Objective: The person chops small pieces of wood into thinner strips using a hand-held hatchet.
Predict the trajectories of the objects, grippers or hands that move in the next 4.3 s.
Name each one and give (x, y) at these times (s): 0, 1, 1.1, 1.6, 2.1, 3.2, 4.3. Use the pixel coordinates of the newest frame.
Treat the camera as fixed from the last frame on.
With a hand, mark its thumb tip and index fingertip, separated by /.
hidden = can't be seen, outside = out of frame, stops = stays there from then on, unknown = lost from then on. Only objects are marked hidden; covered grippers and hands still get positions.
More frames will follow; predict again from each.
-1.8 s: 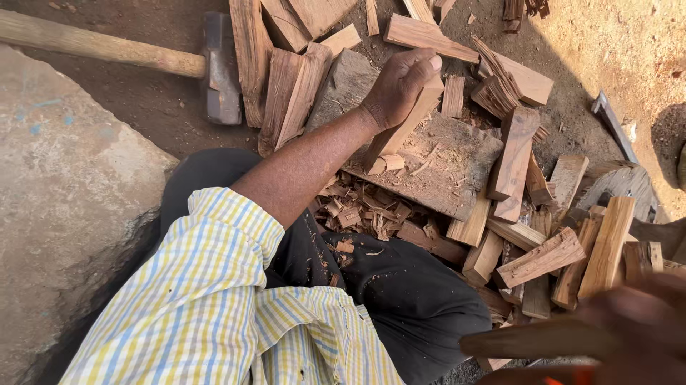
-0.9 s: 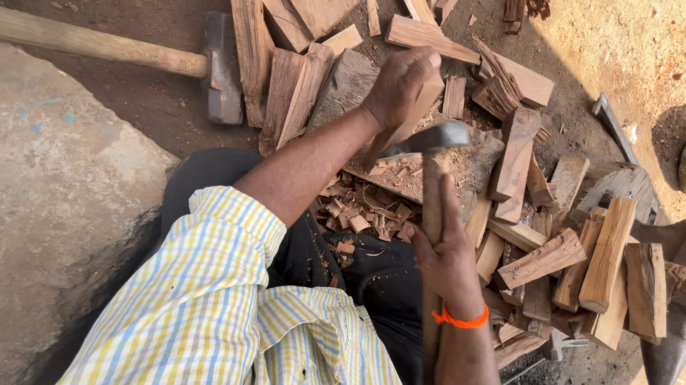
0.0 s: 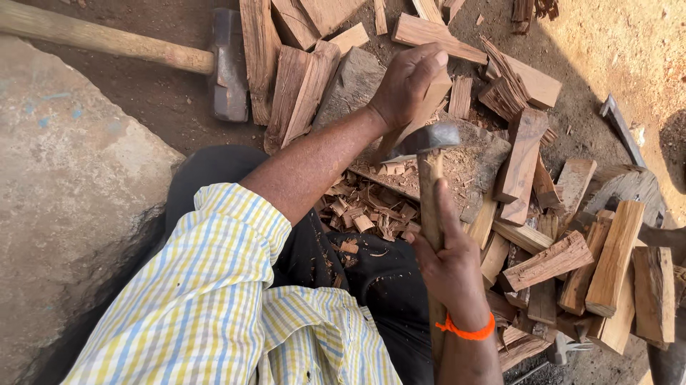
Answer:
hatchet with wooden handle: (432, 192) (622, 271) (625, 270) (618, 268) (419, 215) (437, 212) (599, 230)
left hand: (438, 58)/(443, 73) (435, 66)/(447, 67) (436, 66)/(448, 46) (439, 59)/(449, 65) (433, 51)/(448, 54) (467, 76)/(448, 55) (464, 70)/(468, 82)
right hand: (418, 232)/(451, 174) (547, 267)/(667, 254) (532, 263)/(596, 235) (543, 277)/(637, 250) (404, 253)/(428, 205) (418, 246)/(453, 198) (510, 272)/(620, 247)

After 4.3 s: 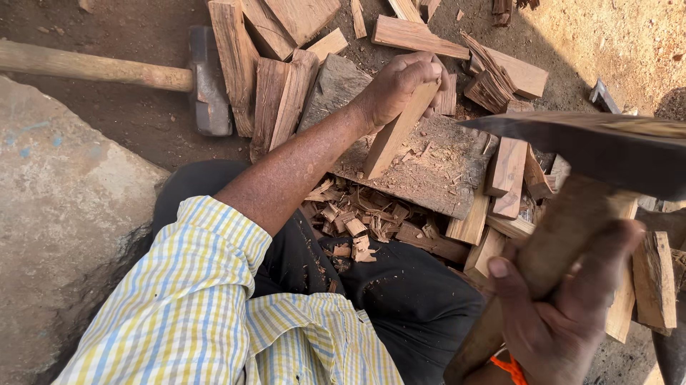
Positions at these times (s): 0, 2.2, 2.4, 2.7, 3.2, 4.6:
hatchet with wooden handle: (573, 219) (608, 327) (445, 197) (447, 189) (431, 197) (497, 202)
straight wood strip with trimmed sides: (401, 126) (400, 133) (403, 137) (399, 132) (393, 120) (386, 124)
left hand: (437, 69)/(443, 80) (431, 92)/(437, 98) (435, 89)/(441, 93) (426, 75)/(429, 84) (419, 71)/(428, 81) (404, 74)/(411, 83)
right hand: (492, 266)/(592, 235) (534, 268)/(628, 236) (426, 236)/(456, 188) (425, 225)/(462, 165) (412, 225)/(442, 170) (453, 246)/(516, 196)

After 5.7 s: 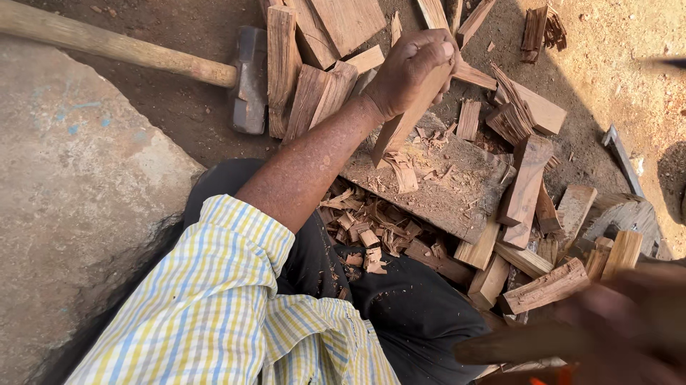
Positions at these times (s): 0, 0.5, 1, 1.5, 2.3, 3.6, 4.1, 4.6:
hatchet with wooden handle: (557, 337) (444, 195) (458, 190) (620, 221) (446, 209) (543, 215) (464, 242) (455, 258)
straight wood strip with trimmed sides: (413, 110) (402, 102) (411, 119) (408, 112) (417, 124) (402, 108) (416, 108) (426, 168)
left hand: (441, 49)/(450, 65) (398, 32)/(416, 53) (434, 55)/(443, 67) (438, 53)/(443, 67) (445, 59)/(452, 76) (428, 44)/(439, 49) (458, 57)/(430, 39) (414, 113)/(398, 69)
right hand: (475, 264)/(551, 214) (421, 226)/(464, 174) (434, 239)/(477, 183) (534, 257)/(666, 212) (417, 238)/(459, 185) (477, 257)/(567, 217) (435, 271)/(477, 231) (435, 284)/(444, 245)

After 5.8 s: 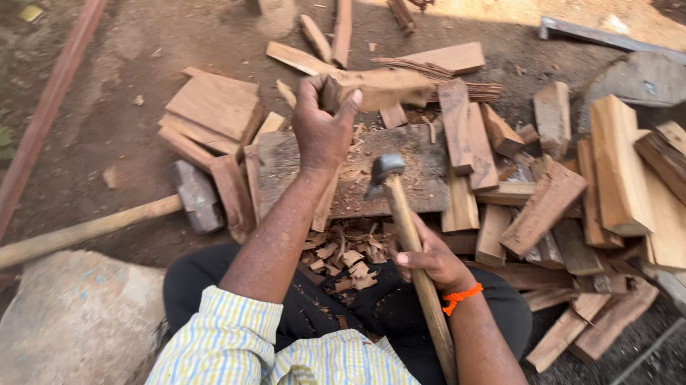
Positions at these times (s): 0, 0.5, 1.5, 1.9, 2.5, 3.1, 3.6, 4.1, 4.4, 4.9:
hatchet with wooden handle: (405, 225) (387, 224) (401, 225) (405, 267) (399, 226) (391, 228) (385, 239) (389, 233) (408, 239) (408, 235)
light brown split wood piece: (377, 89) (435, 218) stops
wide dark reddish wood piece: (234, 196) (234, 196) (211, 142) (490, 185) (470, 201) stops
narrow brown split wood piece: (253, 180) (253, 180) (253, 180) (253, 180) (253, 180) (241, 188) (238, 137) (497, 214) stops
long reddish wood wedge: (187, 149) (187, 149) (187, 149) (187, 149) (187, 149) (187, 149) (187, 149) (187, 149) (187, 149) (208, 169)
left hand: (359, 91)/(334, 79) (362, 154)/(342, 119) (215, 129)/(184, 103) (474, 252)/(442, 183) (234, 158)/(220, 169) (246, 173)/(245, 180) (232, 102)/(217, 90) (343, 98)/(324, 104) (181, 130)/(179, 144) (204, 145)/(178, 149)
right hand: (399, 260)/(392, 200) (384, 263)/(381, 207) (395, 256)/(387, 206) (424, 211)/(393, 216) (392, 259)/(383, 207) (387, 260)/(379, 206) (380, 264)/(376, 205) (384, 266)/(379, 207) (401, 266)/(393, 212) (405, 269)/(393, 218)

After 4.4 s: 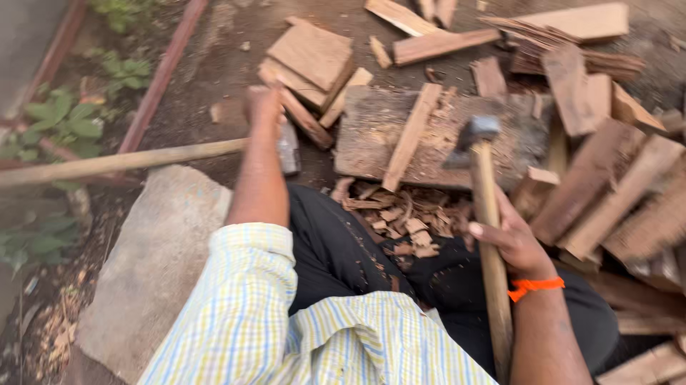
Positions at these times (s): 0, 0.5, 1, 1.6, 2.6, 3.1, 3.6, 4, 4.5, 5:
hatchet with wooden handle: (486, 203) (487, 199) (480, 195) (484, 192) (478, 194) (480, 193) (481, 189) (482, 194) (481, 193) (487, 196)
long reddish wood wedge: (300, 112) (287, 110) (302, 139) (320, 162) stops
square wooden slabs: (311, 59) (311, 59) (311, 59) (305, 57) (317, 17) (501, 48) stops
thin rough wood stick: hidden hidden hidden hidden hidden (305, 20) (317, 33) (353, 19) (570, 3) (570, 3)
tapered pinkish wood piece: (443, 45) (443, 45) (443, 45) (443, 45) (443, 45) (443, 45) (443, 45) (443, 45) (430, 43) (449, 15)
long pale yellow wood strip: (402, 17) (402, 17) (402, 17) (402, 17) (402, 17) (402, 17) (402, 17) (402, 17) (390, 20) outside
left hand: (280, 78)/(277, 92) (298, 95)/(276, 98) (316, 113)/(293, 102) (329, 103)/(308, 54) (338, 52)/outside (443, 13)/outside (308, 70)/(318, 34) (344, 35)/(345, 32) (404, 85)/(412, 28) (398, 61)/(371, 43)
right hand: (472, 229)/(474, 174) (476, 232)/(473, 182) (468, 227)/(468, 178) (475, 226)/(469, 179) (468, 227)/(459, 179) (475, 231)/(467, 184) (476, 223)/(467, 185) (480, 219)/(471, 191) (480, 221)/(468, 192) (487, 225)/(478, 193)

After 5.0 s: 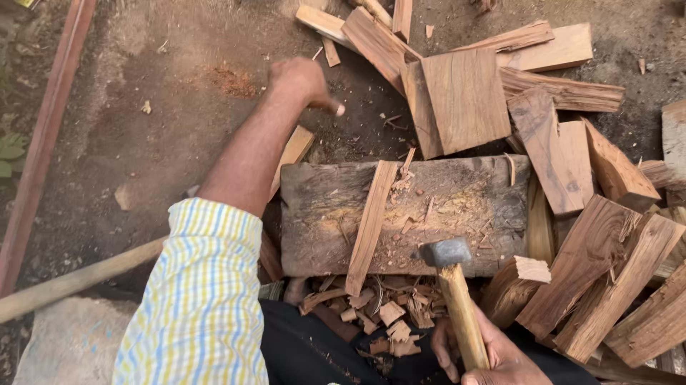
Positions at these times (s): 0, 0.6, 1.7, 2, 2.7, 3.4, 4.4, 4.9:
hatchet with wooden handle: (459, 305) (476, 333) (470, 341) (434, 363) outside (404, 350) (400, 349) outside
straight wood strip with trimmed sides: (371, 228) (371, 228) (350, 231) (345, 253) (338, 262) (338, 271) (338, 241) (346, 261)
short pale wood strip: (293, 153) (250, 197) (289, 251) stops
left hand: (339, 116)/(304, 95) (248, 186)/(226, 173) (375, 218)/(364, 178) (318, 200)/(368, 198) (326, 214)/(364, 213) (319, 212)/(360, 212) (302, 179)/(345, 185) (335, 217)/(367, 210)
right hand: (466, 366)/(447, 286) outside/(454, 293) (456, 372)/(488, 307) outside/(429, 354) outside outside/(405, 315) outside/(382, 333) outside

